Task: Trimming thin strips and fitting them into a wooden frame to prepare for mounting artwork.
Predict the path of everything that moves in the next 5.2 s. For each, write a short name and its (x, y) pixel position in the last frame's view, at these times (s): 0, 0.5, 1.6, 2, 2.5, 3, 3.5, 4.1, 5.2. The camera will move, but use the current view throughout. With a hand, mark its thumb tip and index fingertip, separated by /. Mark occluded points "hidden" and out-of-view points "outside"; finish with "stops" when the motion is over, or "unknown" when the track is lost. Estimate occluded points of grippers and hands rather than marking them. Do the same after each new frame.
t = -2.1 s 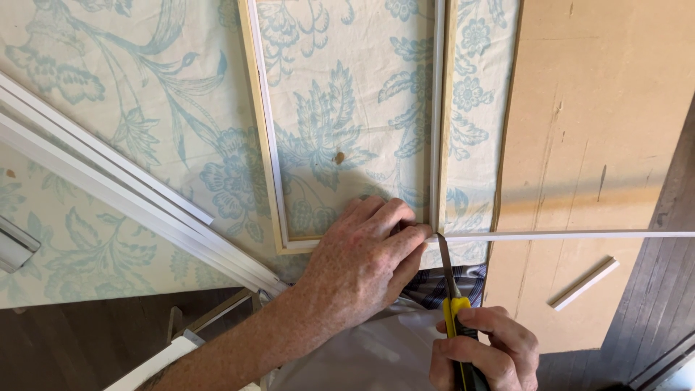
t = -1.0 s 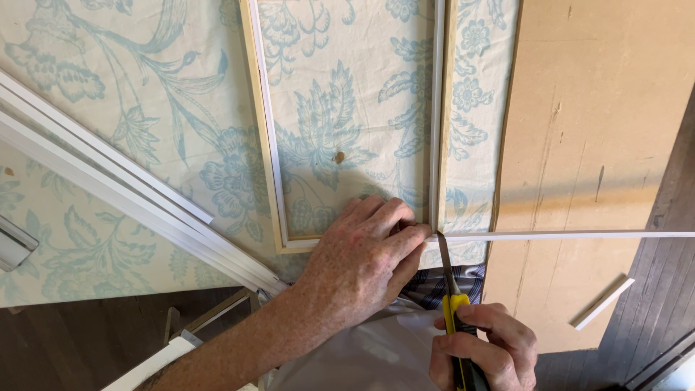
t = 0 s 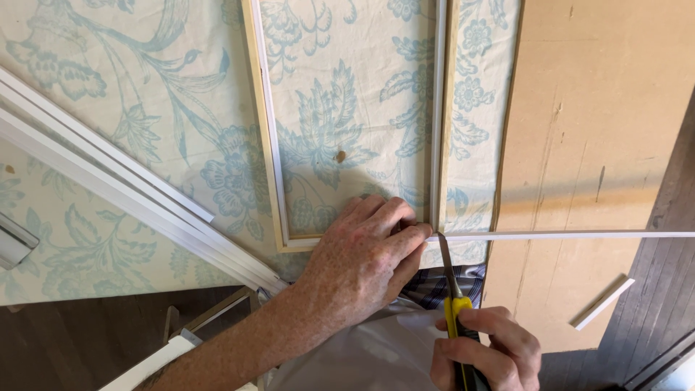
yellow and black utility knife: (463, 330) (459, 326) (461, 346) (464, 358) outside (644, 366) (257, 201) outside (533, 329)
long white strip: (532, 235) (534, 236) (554, 246) (571, 252) (605, 241) outside outside outside (647, 262)
short white strip offcut: (604, 303) (604, 303) (604, 303) (604, 303) (604, 303) (691, 380) (404, 251) (136, 131) (136, 131)
left hand: (423, 245)/(424, 234) (423, 246)/(423, 236) (426, 247)/(427, 232) (429, 250)/(432, 233) (427, 245)/(429, 229) (460, 263)/(464, 248) outside (531, 291)/(539, 289) (521, 261)/(533, 269)
right hand: (433, 332)/(444, 342) (435, 326)/(441, 334) (439, 326)/(446, 325) (439, 333)/(452, 329) (654, 345)/outside (634, 337)/(656, 358) (218, 201)/(233, 153) outside (523, 344)/(551, 312)

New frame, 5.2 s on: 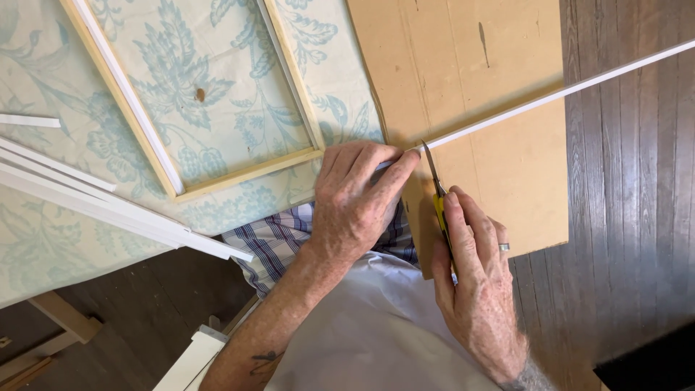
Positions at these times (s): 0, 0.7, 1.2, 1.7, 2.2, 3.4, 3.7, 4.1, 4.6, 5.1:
yellow and black utility knife: (445, 223) (444, 221) (442, 224) (443, 219) (441, 218) (446, 223) (452, 221) (440, 227) (447, 228) (446, 237)
long white strip: (521, 109) (526, 108) (539, 108) (550, 111) (555, 110) (564, 119) (571, 118) (564, 121) (552, 121) (554, 123)
left hand: (406, 153)/(412, 155) (400, 155)/(413, 156) (401, 161)/(410, 161) (396, 165)/(409, 162) (410, 164)/(423, 161) (396, 167)/(436, 155) (395, 166)/(431, 156) (397, 161)/(433, 155) stops
right hand: (445, 243)/(452, 198) (446, 242)/(451, 197) (443, 250)/(450, 203) (453, 257)/(451, 204) (453, 254)/(452, 207) (440, 248)/(448, 210) (438, 257)/(439, 198) (444, 262)/(444, 202) (442, 255)/(439, 198) (444, 254)/(443, 198)

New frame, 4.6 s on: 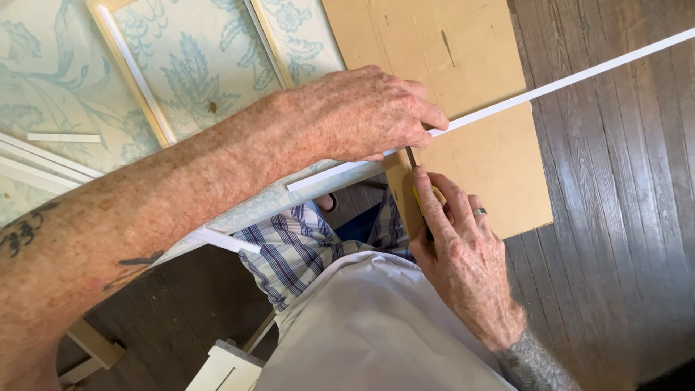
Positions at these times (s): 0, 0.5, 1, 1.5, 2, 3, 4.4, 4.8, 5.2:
yellow and black utility knife: (431, 204) (431, 213) (428, 219) (426, 217) (426, 217) (436, 197) (437, 223) (433, 226) (429, 218)
left hand: (385, 154)/(418, 141) (384, 150)/(418, 144) (389, 147)/(415, 144) (386, 154)/(413, 144) (384, 158)/(415, 143) (384, 158)/(413, 145) (392, 137)/(411, 135) (381, 153)/(409, 133) (382, 156)/(408, 136)

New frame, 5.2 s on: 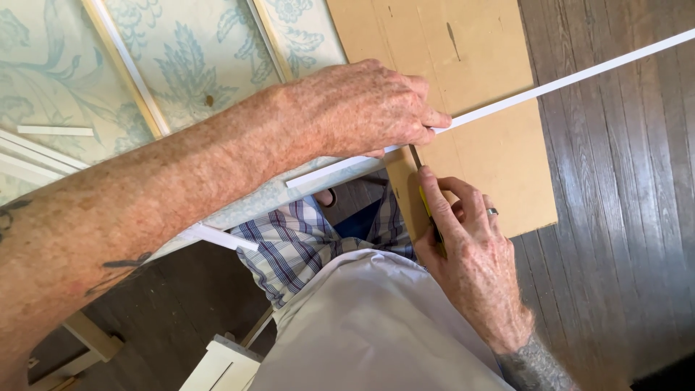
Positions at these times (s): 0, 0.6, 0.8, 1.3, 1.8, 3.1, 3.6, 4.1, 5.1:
yellow and black utility knife: (431, 216) (436, 194) (433, 202) (484, 237) (510, 87) outside stops
long white strip: (519, 98) (518, 100) (519, 97) (532, 86) (566, 56) hidden hidden hidden hidden
medium white strip piece: hidden hidden hidden hidden (288, 166) (225, 153) (224, 156) (237, 161) (236, 158)
left hand: (384, 153)/(410, 132) (383, 153)/(411, 136) (381, 152)/(416, 132) (386, 142)/(409, 138) (365, 135)/(401, 115) (225, 161)/(211, 149) (188, 193)/(184, 153) (195, 192)/(208, 167) (191, 173)/(192, 172)
right hand: (431, 231)/(426, 173) (435, 229)/(419, 170) (437, 231)/(421, 173) (479, 269)/(498, 184) (492, 106)/(494, 56) (265, 152)/(239, 133) (290, 128)/(273, 114) (297, 146)/(277, 131) (304, 144)/(276, 138)

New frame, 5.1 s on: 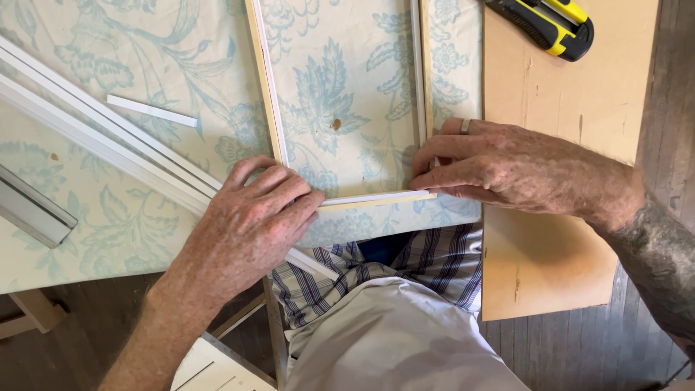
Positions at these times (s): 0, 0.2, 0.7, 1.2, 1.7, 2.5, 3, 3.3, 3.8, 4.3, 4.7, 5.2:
left hand: (305, 200)/(311, 201) (308, 200)/(313, 201) (313, 206)/(322, 196) (315, 206)/(325, 194) (317, 207)/(324, 194) (312, 211)/(323, 195) (311, 209)/(323, 194) (310, 206)/(322, 193) (311, 204)/(321, 197) (313, 206)/(319, 198) (312, 203)/(317, 194) (307, 197)/(313, 193)
right hand: (439, 203)/(410, 190) (438, 198)/(415, 188) (435, 194)/(415, 186) (430, 195)/(418, 188) (427, 190)/(422, 189) (428, 188)/(416, 181) (428, 184)/(415, 181) (432, 183)/(415, 179) (439, 178)/(416, 178) (437, 174)/(416, 180) (416, 185)/(409, 183) (428, 198)/(402, 184)

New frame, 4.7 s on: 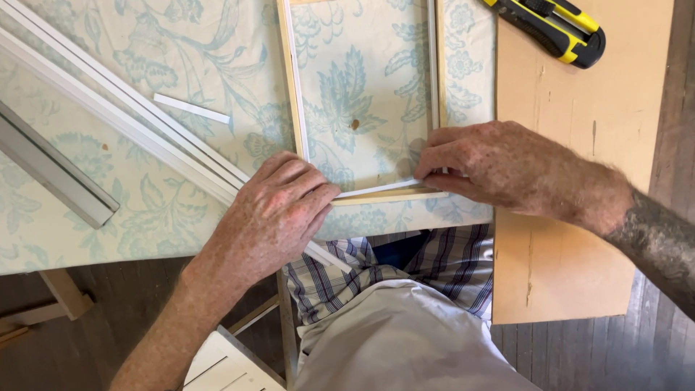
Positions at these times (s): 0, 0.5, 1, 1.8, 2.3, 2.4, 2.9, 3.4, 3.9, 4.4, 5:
medium white strip piece: (371, 190) (373, 188) (370, 189) (369, 193) (367, 193) (368, 194) (364, 196) (362, 196) (362, 207) (355, 217) (468, 203)
rectangular wooden frame: (366, 92) (366, 92) (366, 92) (366, 92) (366, 92) (366, 92) (366, 92) (366, 92) (366, 92) (369, 81) (382, 110)
left hand: (327, 201)/(332, 193) (322, 196)/(328, 192) (319, 193)/(325, 195) (318, 206)/(327, 189) (320, 203)/(322, 197) (316, 201)/(323, 193) (307, 200)/(316, 192) (309, 205)/(322, 194) (429, 299)/(412, 214) (398, 294)/(364, 220) (295, 112)/(268, 57)
right hand: (425, 188)/(419, 186) (436, 200)/(412, 187) (440, 199)/(429, 184) (449, 202)/(426, 188) (444, 205)/(429, 191) (443, 206)/(424, 185) (431, 206)/(408, 186) (418, 207)/(396, 189) (368, 19)/outside outside (461, 295)/(463, 196)

